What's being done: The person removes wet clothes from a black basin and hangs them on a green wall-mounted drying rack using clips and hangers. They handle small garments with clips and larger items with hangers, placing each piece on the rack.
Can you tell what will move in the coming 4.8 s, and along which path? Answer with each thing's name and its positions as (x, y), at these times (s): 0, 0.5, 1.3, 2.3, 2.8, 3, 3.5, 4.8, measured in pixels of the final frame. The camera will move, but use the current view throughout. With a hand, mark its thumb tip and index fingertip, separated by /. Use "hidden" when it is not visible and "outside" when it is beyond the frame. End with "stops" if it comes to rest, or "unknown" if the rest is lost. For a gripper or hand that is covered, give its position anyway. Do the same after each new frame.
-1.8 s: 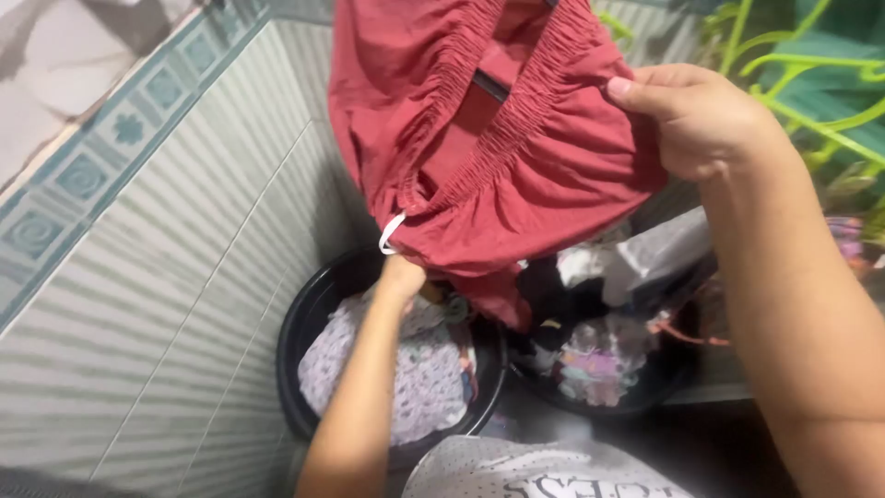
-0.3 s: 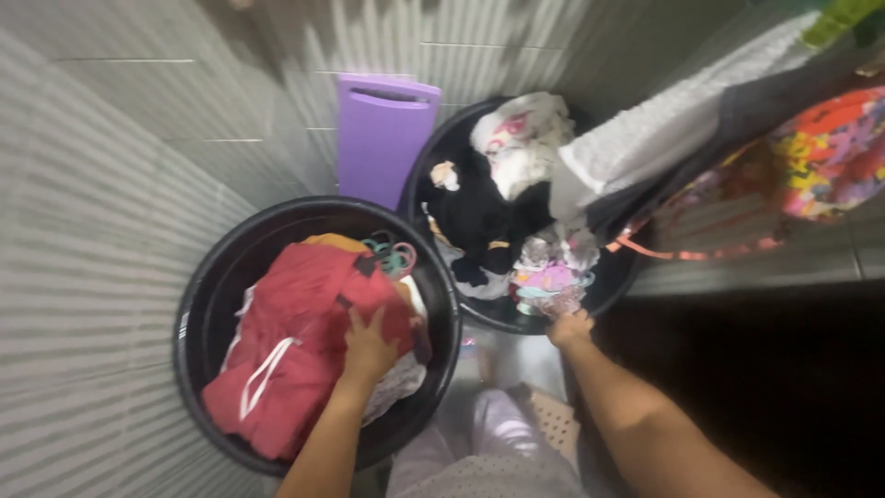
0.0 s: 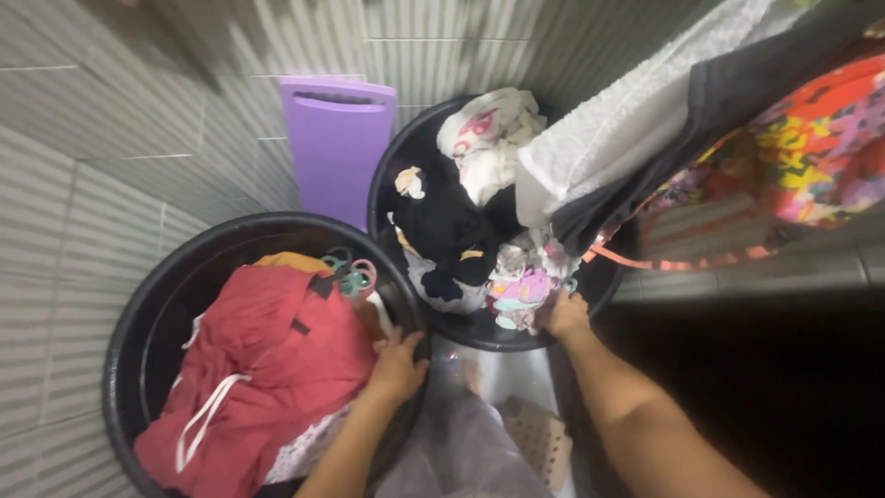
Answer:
lilac underwear with orange flowers: (528, 286) (534, 274) (669, 205) hidden hidden hidden hidden hidden
light blue underwear: (509, 303) (510, 281) (580, 222) (488, 249) (683, 322) (630, 296) outside outside
pink patterned underwear: (523, 318) (534, 301) (789, 478) (513, 348) hidden hidden hidden hidden
left hand: (425, 365)/(419, 331) (454, 348)/(447, 322) (519, 169)/(502, 173) (457, 198)/(469, 204) (630, 222)/(640, 160) (617, 228)/(613, 214) (855, 208)/(821, 188) outside
right hand: (536, 322)/(553, 287) (532, 292)/(536, 271) (615, 236)/(610, 187) outside outside outside (878, 226)/(864, 198) outside

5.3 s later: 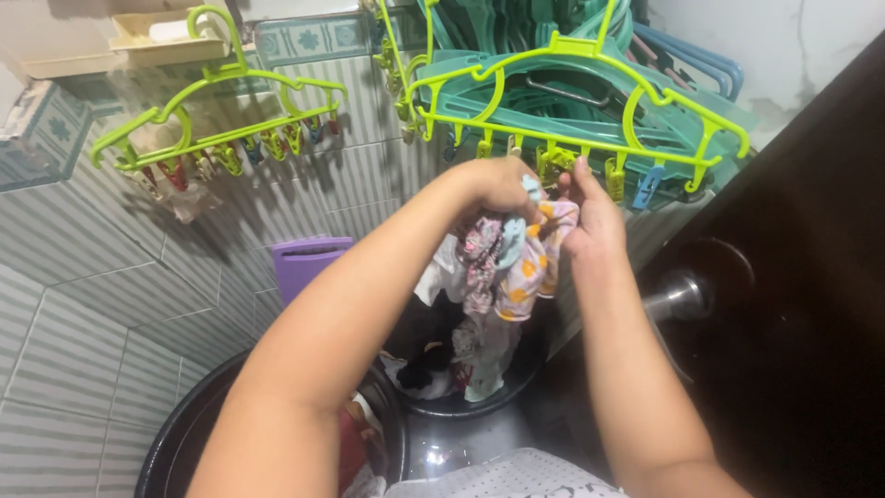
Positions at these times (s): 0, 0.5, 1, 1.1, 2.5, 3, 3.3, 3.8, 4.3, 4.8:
lilac underwear with orange flowers: (532, 263) (535, 260) (545, 246) (544, 250) (531, 224) stops
light blue underwear: (513, 238) (510, 227) (570, 149) (564, 148) (483, 270) (472, 290) (484, 307) (490, 324) (556, 296) (558, 258)
pink patterned underwear: (481, 263) (476, 259) (501, 237) (499, 233) (446, 354) (439, 333) (411, 336) (440, 353) (485, 336) (507, 301)
left hand: (532, 223)/(535, 205) (542, 210)/(545, 199) (560, 165)/(552, 145) (567, 174)/(552, 146) (494, 293)/(508, 291) (467, 277)/(468, 238) (455, 284)/(443, 268) (480, 309)/(481, 299) (554, 264)/(546, 245) (575, 228)/(564, 208)
right hand: (582, 158)/(575, 166) (600, 164)/(580, 161) (596, 169)/(585, 163) (594, 184)/(583, 179) (524, 223)/(517, 199) (509, 302)/(512, 303) (533, 297)/(530, 304) (538, 290)/(527, 239) (610, 197)/(631, 196) (640, 175)/(619, 174)

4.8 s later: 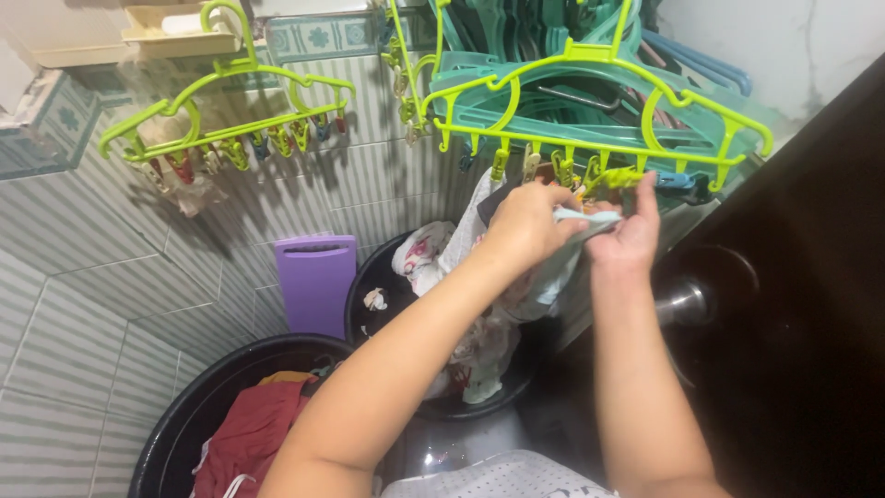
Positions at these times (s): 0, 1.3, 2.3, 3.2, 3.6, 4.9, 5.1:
light blue underwear: (567, 256) (581, 258) (562, 234) stops
pink patterned underwear: (512, 297) (471, 303) (480, 287) (476, 346) (482, 355) (499, 347) (521, 342)
left hand: (583, 226)/(573, 206) (541, 275)/(541, 267) (501, 223)/(507, 183) (489, 315)/(506, 303) (521, 297)/(528, 286) (485, 316)/(476, 284) (529, 293)/(500, 253)
right hand: (649, 174)/(628, 173) (617, 261)/(611, 254) (543, 281)/(548, 253) (539, 231)/(532, 235) (515, 259)/(483, 281) (522, 296)/(526, 296) (564, 250)/(587, 247)

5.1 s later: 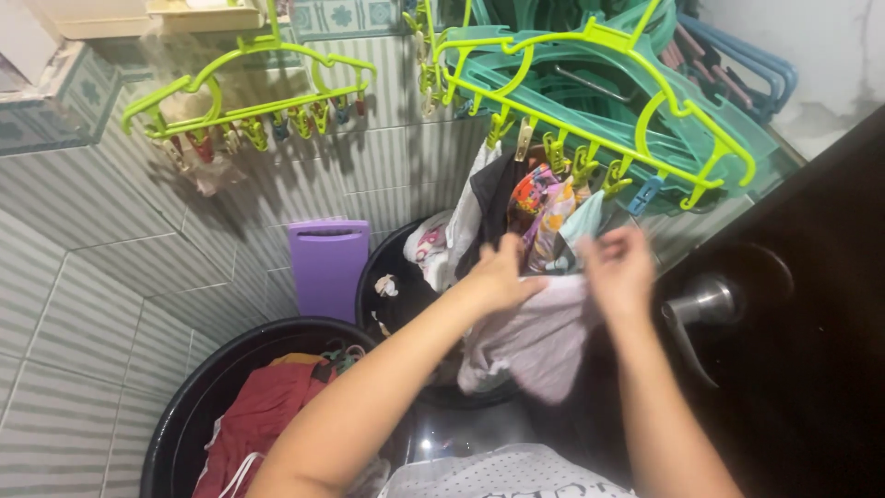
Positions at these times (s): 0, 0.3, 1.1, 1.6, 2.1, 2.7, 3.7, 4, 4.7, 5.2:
pink patterned underwear: (536, 332) (549, 295) (611, 263) (614, 271) (605, 266) (615, 275) stops
lime green clip hanger: (592, 104) (592, 104) (592, 104) (592, 104) (603, 107) (607, 100) (617, 93) (617, 105) (617, 122) (617, 122)
left hand: (543, 285)/(515, 244) (599, 266)/(592, 246) (630, 233)/(623, 218) (626, 199)/(625, 184) (633, 212)/(639, 191) (631, 196)/(638, 174) (632, 145)/(674, 119) (649, 163)/(688, 153) (463, 297)/(463, 264) (425, 402)/(416, 375)
right hand: (581, 243)/(605, 241) (654, 196)/(647, 201) (668, 177)/(648, 178) (681, 179)/(678, 175) (690, 203)/(685, 204) (748, 187)/(736, 161) (747, 163)/(720, 154) (738, 177)/(725, 175) (581, 286)/(586, 289) (488, 395)/(485, 376)

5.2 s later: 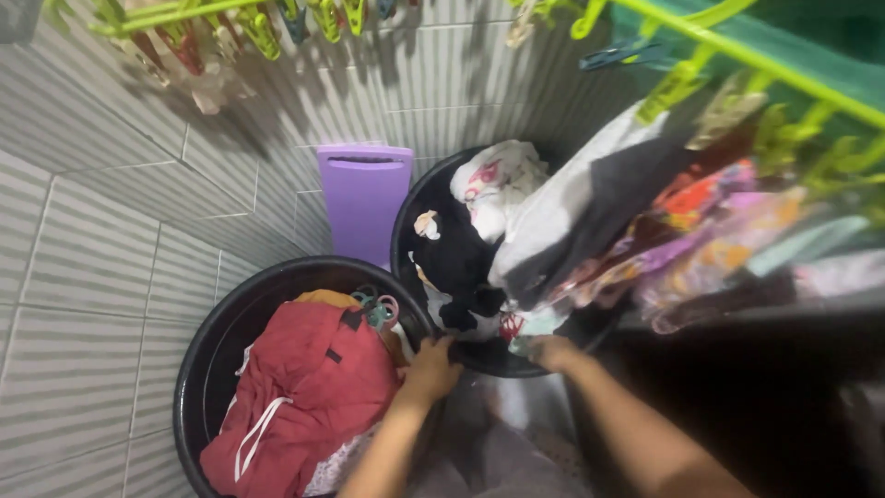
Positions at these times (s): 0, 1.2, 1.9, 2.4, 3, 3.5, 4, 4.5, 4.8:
black garment: (454, 256) (470, 257) (498, 243) (488, 294) (545, 261) (526, 233) (559, 300) (528, 255) (466, 287)
left hand: (458, 366)/(451, 334) (466, 302)/(432, 249) (408, 175)/(412, 168) (440, 112)/(500, 122) (481, 227)/(395, 190) (316, 105)/(340, 110) (414, 163)/(365, 141) (395, 208)/(427, 218) (376, 157)/(385, 131)
right hand: (527, 360)/(526, 338) (497, 199)/(499, 186) (642, 9)/outside (548, 251)/(559, 197) (660, 82)/(650, 40) (711, 96)/(708, 89) (685, 25)/(638, 46) (648, 117)/(613, 129) (568, 198)/(575, 194)

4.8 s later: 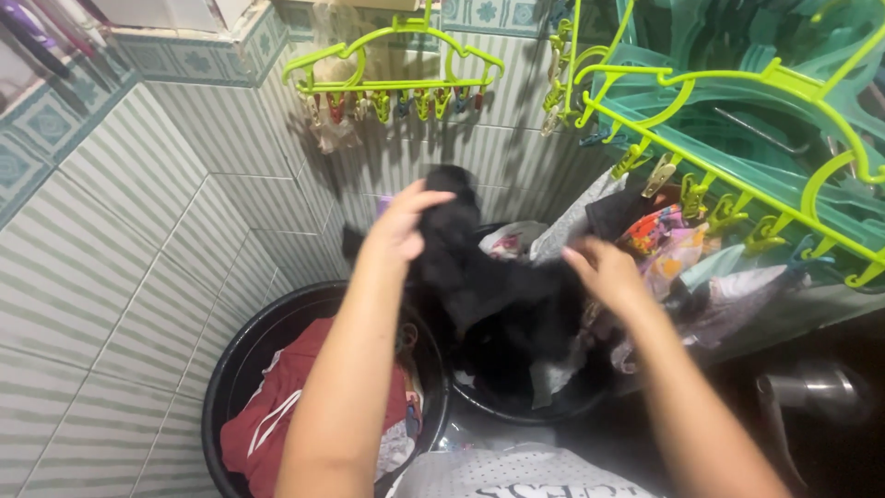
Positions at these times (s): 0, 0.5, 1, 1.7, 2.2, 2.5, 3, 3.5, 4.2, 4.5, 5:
black garment: (491, 290) (477, 288) (462, 286) (479, 268) (457, 282) (470, 272) (506, 283) (534, 266) (510, 287) (467, 266) (463, 257)
left hand: (444, 195)/(451, 182) (516, 222)/(513, 166) (444, 214)/(457, 200) (425, 245)/(445, 232) (454, 212)/(477, 208) (476, 197)/(502, 210) (555, 312)/(548, 290) (532, 315)/(505, 259) (490, 257)/(493, 251) (315, 233)/(342, 224) (338, 177)/(369, 167)
right hand: (570, 250)/(576, 251) (494, 254)/(496, 233) (536, 229)/(532, 211) (534, 193)/(543, 168) (545, 205)/(538, 178) (538, 242)/(513, 240) (494, 249)/(469, 261) (535, 206)/(510, 211) (521, 236)/(509, 237) (601, 199)/(598, 200) (601, 177)/(610, 153)

